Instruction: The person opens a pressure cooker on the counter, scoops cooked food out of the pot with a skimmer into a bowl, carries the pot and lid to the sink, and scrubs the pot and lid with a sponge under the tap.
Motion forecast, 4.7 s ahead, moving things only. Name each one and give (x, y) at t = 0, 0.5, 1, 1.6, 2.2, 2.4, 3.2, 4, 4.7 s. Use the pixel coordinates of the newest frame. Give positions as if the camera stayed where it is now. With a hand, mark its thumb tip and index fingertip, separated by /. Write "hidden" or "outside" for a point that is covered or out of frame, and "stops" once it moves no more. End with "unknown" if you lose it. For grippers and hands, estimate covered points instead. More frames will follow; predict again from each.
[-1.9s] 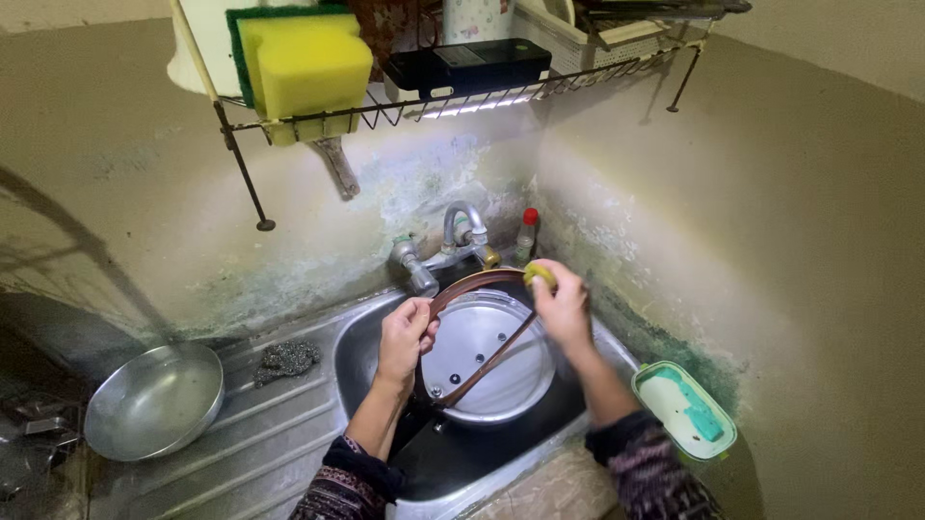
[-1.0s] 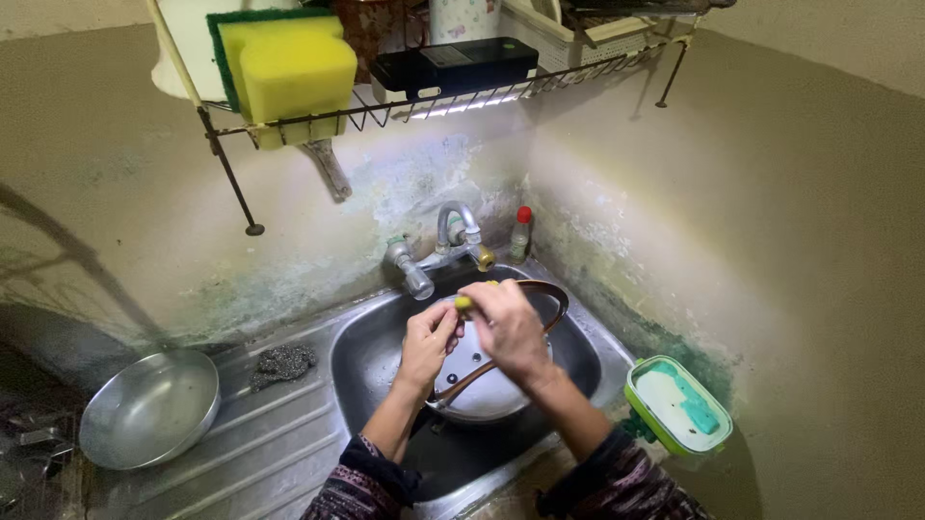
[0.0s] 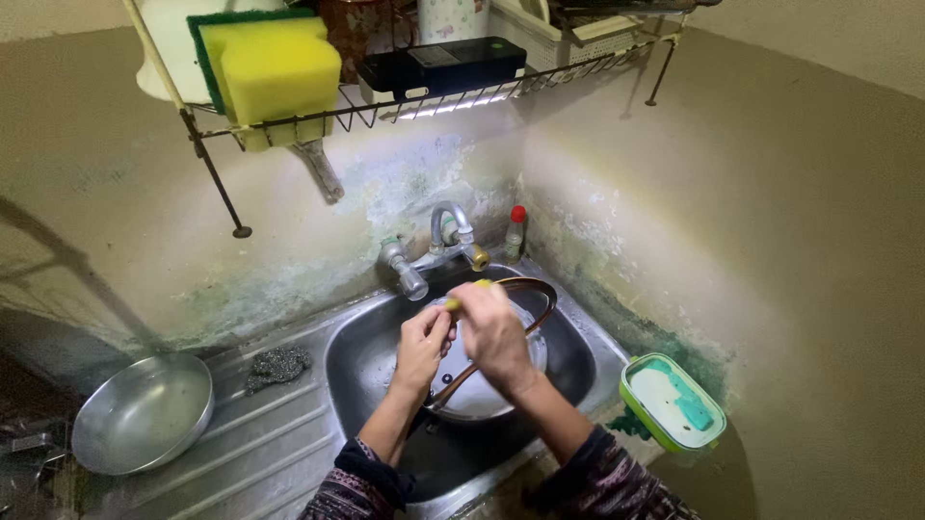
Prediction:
brown rubber gasket ring: (488, 332) (481, 333) (481, 330) (484, 329) (472, 323) (469, 332) (473, 335) (476, 331) (486, 319)
small yellow-green sponge: (464, 298) (467, 288) (512, 274) (515, 273) (542, 272) (472, 281) (493, 277) (526, 274) (529, 256)
left hand: (447, 312)/(458, 318) (443, 312)/(454, 312) (441, 312)/(454, 309) (442, 313)/(455, 311) (426, 309)/(434, 300) (455, 294)/(455, 280) (430, 307)/(442, 302) (441, 311)/(451, 307) (462, 305)/(467, 292)
right hand: (470, 312)/(462, 296) (479, 298)/(468, 280) (517, 279)/(513, 262) (520, 280)/(516, 262) (538, 273)/(534, 264) (491, 287)/(476, 273) (502, 284)/(492, 265) (523, 276)/(520, 260) (537, 258)/(532, 243)

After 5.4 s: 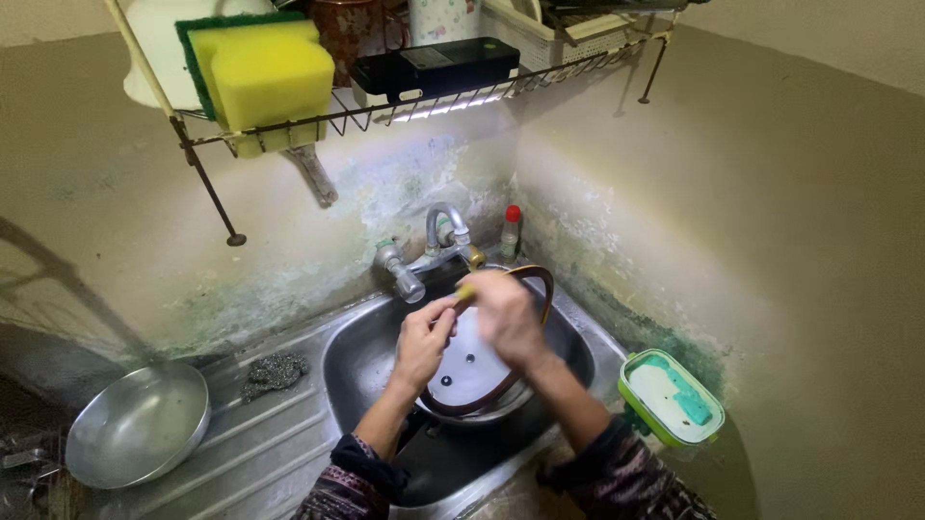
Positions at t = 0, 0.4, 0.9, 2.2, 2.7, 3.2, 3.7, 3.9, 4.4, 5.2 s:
small yellow-green sponge: (465, 293) (536, 271) (530, 273) (533, 275) (522, 275) (503, 285) (473, 283) (533, 277) (503, 277) (501, 271)
left hand: (451, 309)/(461, 305) (450, 314)/(462, 307) (453, 315)/(466, 306) (454, 296)/(459, 290) (444, 303)/(454, 297) (446, 306)/(460, 306) (468, 292)/(472, 284) (443, 298)/(453, 294) (444, 305)/(458, 297) (454, 304)/(468, 296)
right hand: (487, 299)/(476, 281) (538, 271)/(534, 256) (538, 278)/(526, 260) (534, 276)/(525, 260) (526, 279)/(515, 260) (512, 292)/(503, 272) (497, 292)/(483, 272) (533, 279)/(527, 263) (513, 284)/(501, 264) (513, 278)/(501, 260)

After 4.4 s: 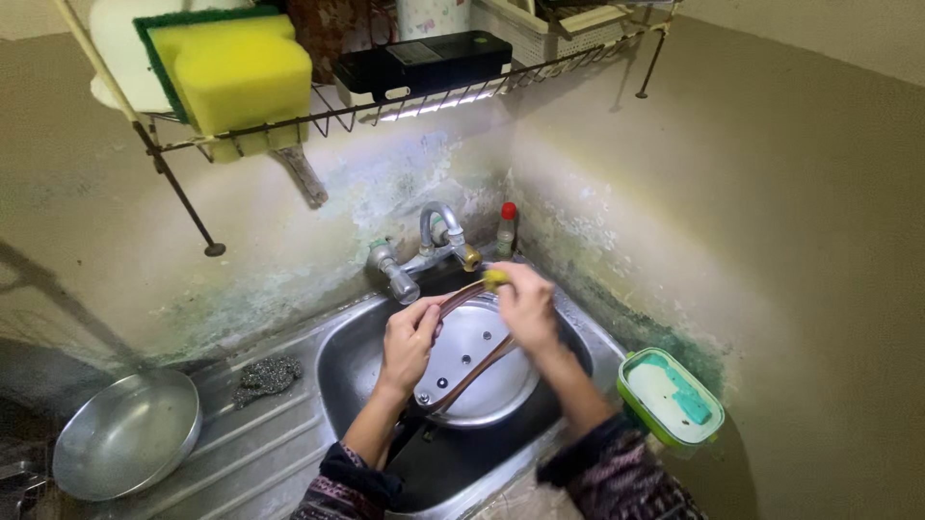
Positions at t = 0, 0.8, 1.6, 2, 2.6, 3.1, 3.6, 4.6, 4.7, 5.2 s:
brown rubber gasket ring: (465, 339) (467, 339) (485, 334) (465, 336) (471, 337) (462, 335) (486, 311) (467, 338) stops
small yellow-green sponge: (496, 277) (494, 271) (456, 291) (497, 276) (500, 283) (533, 296) (505, 324) (528, 346) (538, 326) (556, 318)
left hand: (436, 307)/(451, 299) (447, 306)/(461, 297) (455, 297)/(459, 278) (447, 295)/(455, 290) (453, 300)/(461, 296) (417, 299)/(429, 302) (405, 294)/(412, 282) (420, 302)/(429, 288) (428, 291)/(439, 278) (443, 294)/(446, 282)
right hand: (506, 284)/(494, 264) (506, 278)/(494, 260) (473, 304)/(462, 280) (509, 282)/(498, 260) (514, 290)/(499, 271) (531, 299)/(526, 280) (517, 343)/(513, 313) (540, 348)/(526, 339) (549, 336)/(536, 325) (568, 330)/(561, 313)

